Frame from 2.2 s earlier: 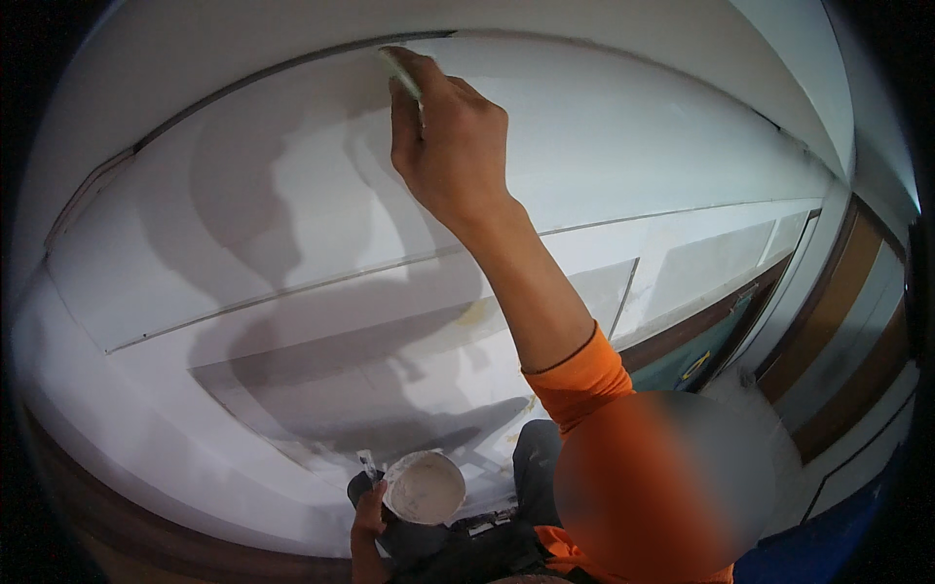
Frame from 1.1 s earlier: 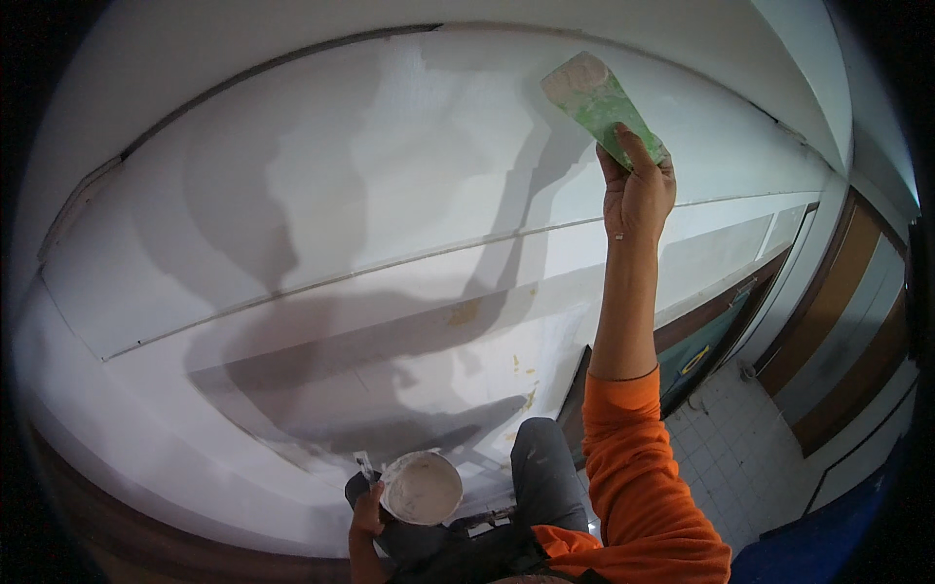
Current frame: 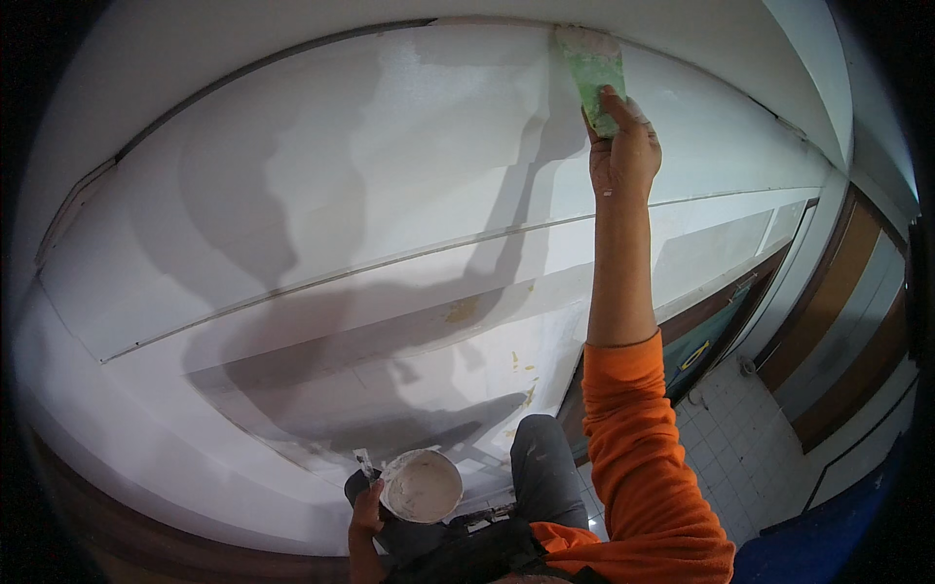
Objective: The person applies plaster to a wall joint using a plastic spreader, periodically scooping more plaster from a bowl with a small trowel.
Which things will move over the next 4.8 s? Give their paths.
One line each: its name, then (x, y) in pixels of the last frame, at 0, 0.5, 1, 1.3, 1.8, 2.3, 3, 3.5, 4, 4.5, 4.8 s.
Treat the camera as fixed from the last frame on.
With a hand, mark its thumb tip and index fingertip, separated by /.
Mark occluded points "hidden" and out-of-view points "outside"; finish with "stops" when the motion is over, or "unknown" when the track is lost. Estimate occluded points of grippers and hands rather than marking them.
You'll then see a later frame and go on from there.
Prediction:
green plastic spreader: (595, 79) (613, 97) (600, 94) (517, 125) (497, 433) (501, 443) (485, 447) (483, 447) (472, 444) (465, 443) (464, 444)
plaster bowl: (422, 486) (421, 486) (426, 484) (422, 490) (422, 475) (409, 468) stops
small metal trowel: (365, 464) (364, 466) (369, 462) (362, 470) (350, 475) (334, 484) (333, 483) (336, 484) stops
left hand: (392, 510)/(384, 482) (392, 510)/(385, 484) (389, 513)/(384, 480) (379, 506)/(380, 486) (381, 487)/(389, 486) (367, 491)/(375, 490) (367, 485)/(375, 486) (371, 488)/(376, 483) stops
right hand: (610, 96)/(612, 94) (626, 118)/(631, 118) (628, 107)/(645, 108) (562, 129)/(570, 124) (513, 432)/(517, 422) (508, 453)/(511, 440) (506, 440)/(487, 442) (503, 443)/(485, 445) (494, 455)/(483, 449) (484, 458)/(474, 448) (476, 454)/(467, 441)

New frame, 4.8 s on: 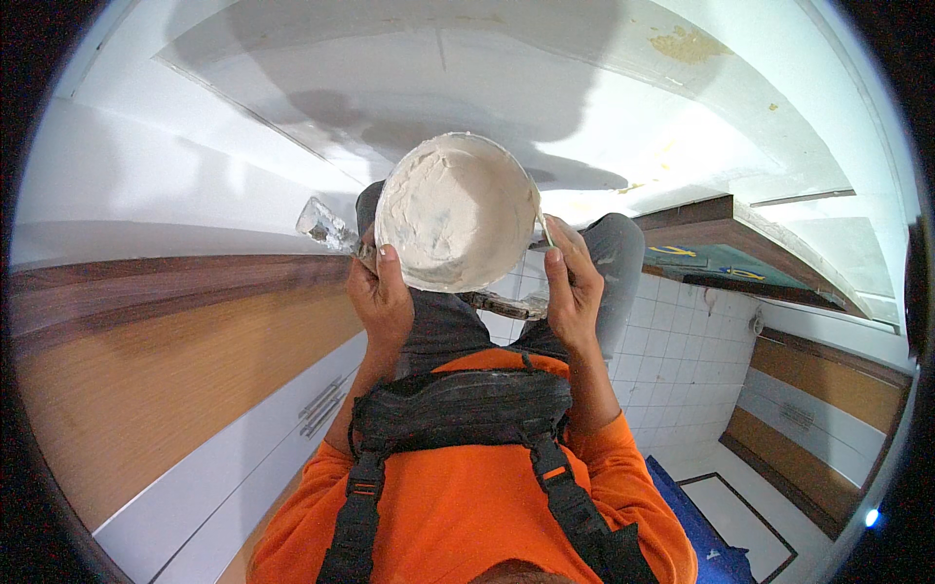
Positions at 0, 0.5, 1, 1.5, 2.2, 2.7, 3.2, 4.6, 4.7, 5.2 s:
green plastic spreader: (544, 226) (544, 190) (564, 220) (546, 224) (551, 227) (552, 229) (547, 225) (566, 224) (562, 226) (518, 236)
plaster bowl: (456, 213) (453, 216) (447, 206) (451, 208) (446, 207) (447, 209) (451, 215) (480, 236) (481, 236) (483, 245)
small metal trowel: (332, 231) (328, 237) (327, 230) (331, 227) (326, 226) (329, 225) (328, 226) (416, 162) (420, 162) (445, 156)
left hand: (387, 248)/(383, 230) (380, 250)/(388, 232) (377, 242)/(387, 234) (383, 242)/(391, 236) (373, 240)/(387, 234) (376, 241)/(389, 234) (379, 244)/(388, 234) (437, 205)/(422, 221) (440, 205)/(423, 222) (455, 197)/(435, 213)
right hand: (553, 252)/(549, 223) (549, 231)/(547, 202) (591, 237)/(565, 211) (565, 243)/(545, 224) (575, 243)/(556, 224) (575, 251)/(559, 230) (556, 244)/(551, 224) (573, 234)/(578, 214) (567, 235)/(571, 216) (518, 239)/(526, 223)

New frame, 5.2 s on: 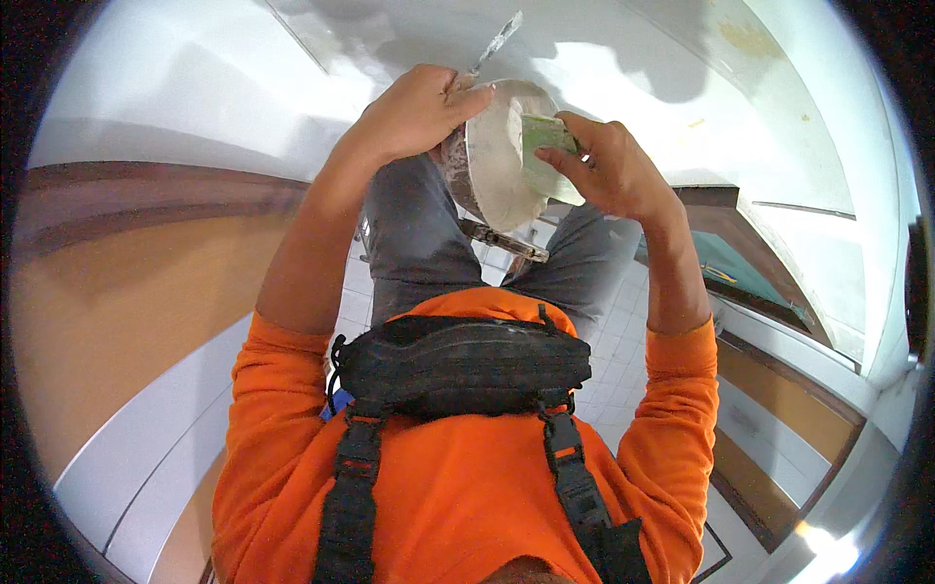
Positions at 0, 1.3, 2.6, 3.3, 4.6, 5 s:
green plastic spreader: (548, 153) (587, 138) (606, 148) (583, 137) (594, 144) (593, 152)
plaster bowl: (505, 155) (461, 120) (483, 108) (491, 134) (467, 132) (471, 124)
small metal trowel: (488, 53) (381, 72) (374, 51) (426, 52) (383, 61) (374, 69)
left hand: (490, 95)/(457, 113) (390, 96)/(412, 105) (411, 87)/(418, 98) (446, 99)/(427, 113) (409, 88)/(410, 117) (393, 94)/(411, 110)
right hand: (548, 154)/(557, 142) (623, 136)/(608, 125) (639, 147)/(621, 128) (596, 123)/(604, 124) (627, 125)/(611, 122) (626, 146)/(609, 137)

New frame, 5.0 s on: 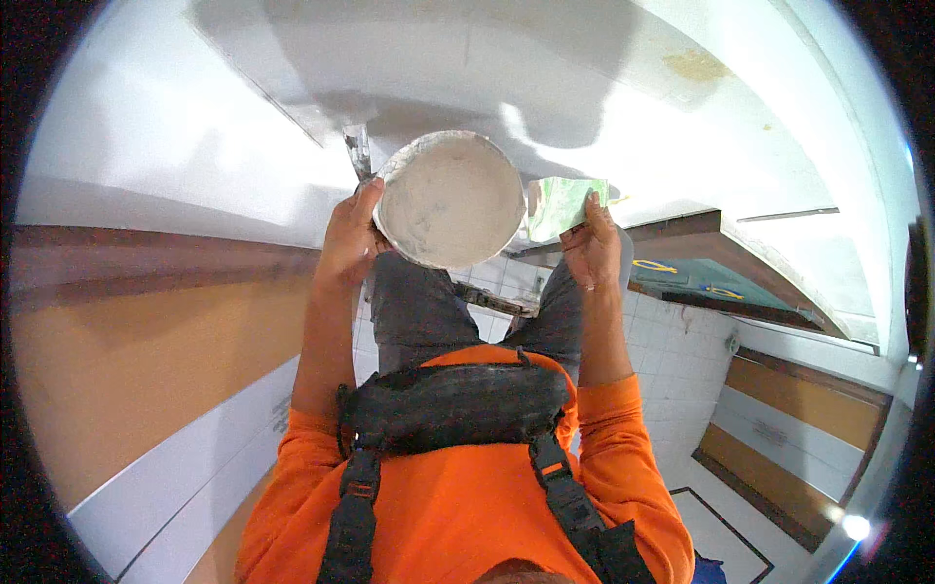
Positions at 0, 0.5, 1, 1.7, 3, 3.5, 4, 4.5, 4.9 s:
green plastic spreader: (567, 207) (555, 217) (591, 215) hidden hidden hidden hidden hidden hidden
plaster bowl: (450, 199) (447, 188) (457, 204) (471, 212) stops
small metal trowel: (359, 156) (353, 149) (375, 178) (399, 174) stops
left hand: (378, 180)/(397, 190) (376, 173)/(396, 183) (397, 205)/(404, 199) (414, 200)/(424, 210) (417, 225)/(416, 203) (418, 221)/(416, 208) (417, 224)/(416, 208) (411, 235)/(418, 202) (414, 206)/(423, 210)
right hand: (597, 196)/(581, 190) (585, 201)/(563, 191) (595, 242)/(595, 220) unknown

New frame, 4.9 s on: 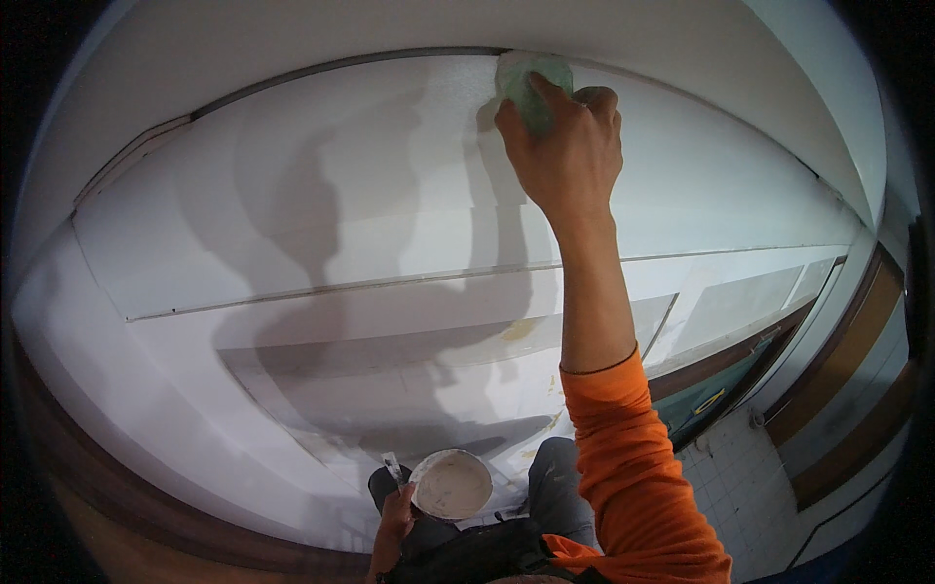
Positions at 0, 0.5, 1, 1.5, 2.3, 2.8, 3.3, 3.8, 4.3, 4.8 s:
green plastic spreader: (533, 91) (566, 98) (558, 93) (550, 341) (523, 442) (487, 459) (486, 462) (491, 451) (456, 475) (478, 460)
left hand: (412, 487)/(419, 489) (415, 506)/(413, 487) (414, 508)/(413, 485) (416, 501)/(409, 490) (420, 480)/(420, 480) stops
right hand: (512, 116)/(539, 86) (540, 120)/(572, 94) (533, 112)/(565, 85) (557, 351)/(542, 330) (543, 449)/(543, 442) (489, 463)/(488, 449) (480, 467)/(473, 454) (485, 454)/(483, 441) (458, 483)/(444, 471) (474, 465)/(467, 454)

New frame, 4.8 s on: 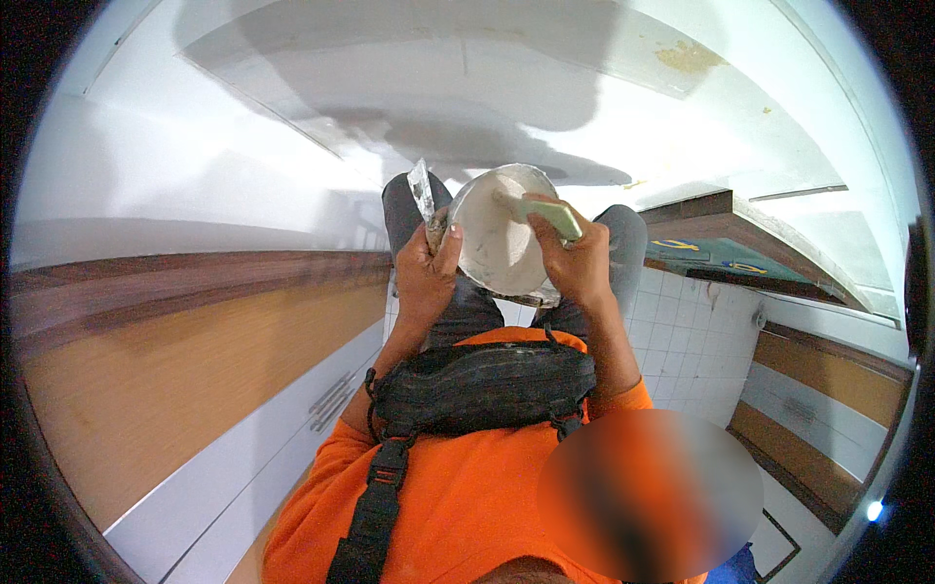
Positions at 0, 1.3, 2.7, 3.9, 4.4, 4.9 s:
green plastic spreader: (544, 215) (582, 223) (544, 220) (518, 283) (567, 219) (575, 194)
plaster bowl: (505, 231) (495, 219) (502, 233) (497, 239) (488, 229) (488, 216)
small metal trowel: (425, 199) (407, 194) (420, 185) (427, 174) (409, 177) (407, 186)
left hand: (456, 226)/(452, 214) (439, 218)/(440, 215) (447, 217)/(451, 217) (444, 206)/(450, 221) (431, 206)/(439, 223) (430, 211)/(434, 208)
right hand: (535, 221)/(531, 201) (588, 217)/(583, 203) (537, 231)/(526, 211) (527, 289)/(505, 279) (591, 211)/(584, 198) (593, 223)/(597, 207)

